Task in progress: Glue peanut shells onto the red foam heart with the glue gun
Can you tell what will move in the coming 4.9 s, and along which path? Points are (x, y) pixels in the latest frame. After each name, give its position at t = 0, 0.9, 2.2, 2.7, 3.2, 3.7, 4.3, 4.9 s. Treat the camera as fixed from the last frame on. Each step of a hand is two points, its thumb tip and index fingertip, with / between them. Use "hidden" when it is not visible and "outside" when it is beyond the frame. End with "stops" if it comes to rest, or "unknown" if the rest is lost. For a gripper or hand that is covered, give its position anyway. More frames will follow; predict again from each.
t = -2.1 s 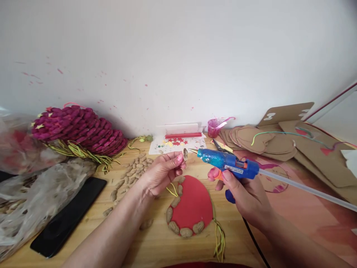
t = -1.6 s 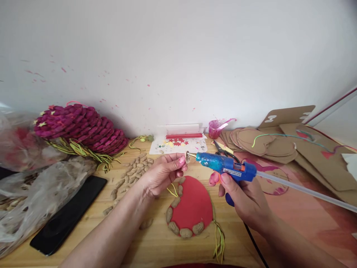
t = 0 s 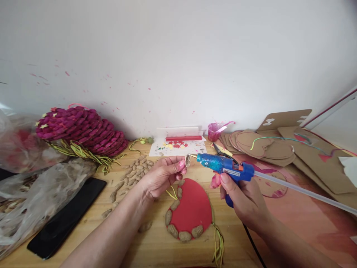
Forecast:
blue hot glue gun: (227, 168) (226, 169) (223, 173) (223, 172) (223, 173) (223, 164) (215, 167) (213, 169)
peanut shell: (187, 160) (187, 160) (182, 155) (182, 155) (182, 156) (186, 159) hidden hidden
left hand: (188, 163)/(185, 167) (188, 162)/(184, 166) (183, 158)/(178, 162) (183, 159)/(178, 162) (183, 159)/(178, 162) (187, 162)/(185, 160) (189, 178)/(193, 181) (190, 181)/(191, 184)
right hand: (222, 172)/(219, 187) (220, 172)/(219, 188) (216, 178)/(215, 190) (216, 177)/(220, 192) (216, 177)/(219, 190) (217, 165)/(213, 175) (209, 164)/(205, 176) (208, 165)/(204, 180)

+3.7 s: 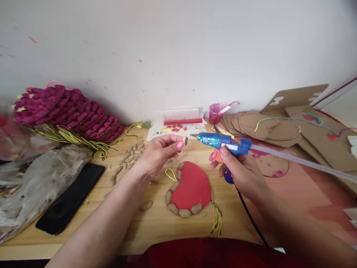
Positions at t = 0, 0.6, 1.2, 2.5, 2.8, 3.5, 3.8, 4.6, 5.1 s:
blue hot glue gun: (225, 146) (216, 150) stops
peanut shell: (186, 141) hidden hidden (190, 162) (192, 163) (193, 164) (193, 164) (189, 164) hidden
left hand: (187, 145)/(184, 144) (189, 162)/(193, 165) (190, 165)/(191, 167) (184, 164)/(190, 161) (188, 162)/(191, 164) (187, 161)/(190, 167) (187, 161)/(190, 168) (180, 157)/(188, 160) (187, 174)/(189, 173)
right hand: (220, 147)/(214, 157) (210, 146)/(205, 159) (209, 148)/(204, 163) (209, 149)/(204, 164) (208, 149)/(205, 164) (208, 149)/(204, 163) (207, 149)/(204, 163) (207, 148)/(206, 161) (207, 148)/(207, 159)

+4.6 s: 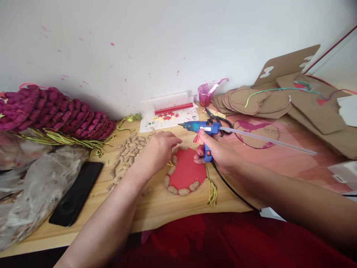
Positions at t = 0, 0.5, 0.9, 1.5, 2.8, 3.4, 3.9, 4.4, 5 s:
left hand: (172, 141)/(181, 143) (182, 157)/(184, 156) (185, 157)/(183, 157) (189, 157)/(184, 160) (189, 155)/(188, 157) stops
right hand: (196, 128)/(197, 141) (196, 128)/(198, 140) (195, 129)/(198, 138) (190, 132)/(199, 135) (193, 128)/(197, 138) (195, 127)/(199, 134) (196, 128)/(202, 129) stops

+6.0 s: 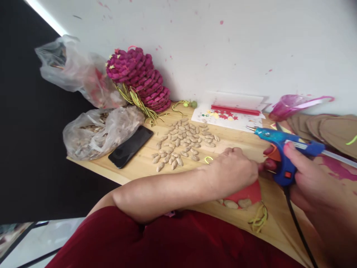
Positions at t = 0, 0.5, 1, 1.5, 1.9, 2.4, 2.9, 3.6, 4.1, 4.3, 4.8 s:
left hand: (244, 165)/(239, 169) (243, 167)/(239, 169) (248, 166)/(240, 169) (243, 167)/(240, 169) (243, 168)/(240, 169) (245, 167)/(241, 169) (244, 168)/(240, 170) (243, 167)/(240, 169) (246, 167)/(241, 170) (240, 161)/(238, 164) (220, 184)/(233, 171)

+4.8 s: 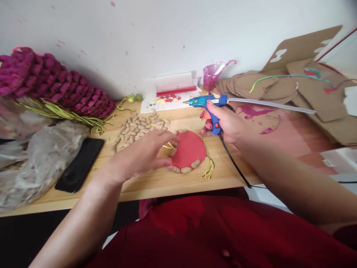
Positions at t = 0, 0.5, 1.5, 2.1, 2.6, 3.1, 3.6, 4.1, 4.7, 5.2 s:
blue hot glue gun: (210, 105) (212, 105) (224, 94) (232, 88) (235, 86) (235, 85) (234, 87) (228, 89) (208, 104) (206, 104)
red foam heart: (187, 150) (191, 154) (192, 156) (195, 164) (196, 162) (198, 163) (187, 142) (187, 143) (189, 150) (184, 149)
peanut shell: (182, 131) (180, 134) hidden hidden hidden hidden (183, 133) (180, 134) (171, 135) (168, 136)
left hand: (172, 159)/(180, 144) (179, 173)/(183, 152) (197, 131)/(200, 133) (208, 148)/(216, 145) (199, 147)/(203, 151) (208, 149)/(218, 149) (219, 155)/(214, 153) (224, 175)/(226, 171) (189, 177)/(179, 148) unknown
right hand: (203, 97)/(207, 107) (205, 97)/(208, 111) (222, 79)/(219, 102) (234, 71)/(226, 92) (234, 71)/(226, 92) (232, 72)/(227, 91) (236, 71)/(225, 95) (227, 76)/(222, 97) (202, 104)/(203, 109) (205, 101)/(200, 113)

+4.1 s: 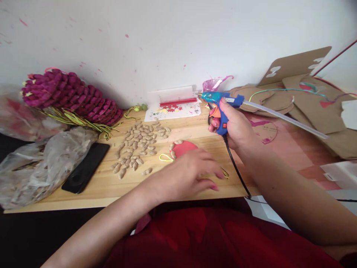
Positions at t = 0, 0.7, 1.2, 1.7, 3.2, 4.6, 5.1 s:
blue hot glue gun: (221, 103) (204, 116) (203, 115) (202, 117) (200, 118) stops
peanut shell: (178, 142) (170, 143) stops
peanut shell: hidden (117, 168) (117, 168) (117, 168) (109, 170) (118, 170) (119, 171)
left hand: (217, 184)/(220, 180) (186, 184)/(178, 156) unknown
right hand: (219, 93)/(217, 110) (198, 116)/(200, 121) (201, 113)/(197, 123) (199, 117)/(197, 123) (195, 118)/(200, 127) (193, 119)/(200, 126) (191, 120)/(199, 125)

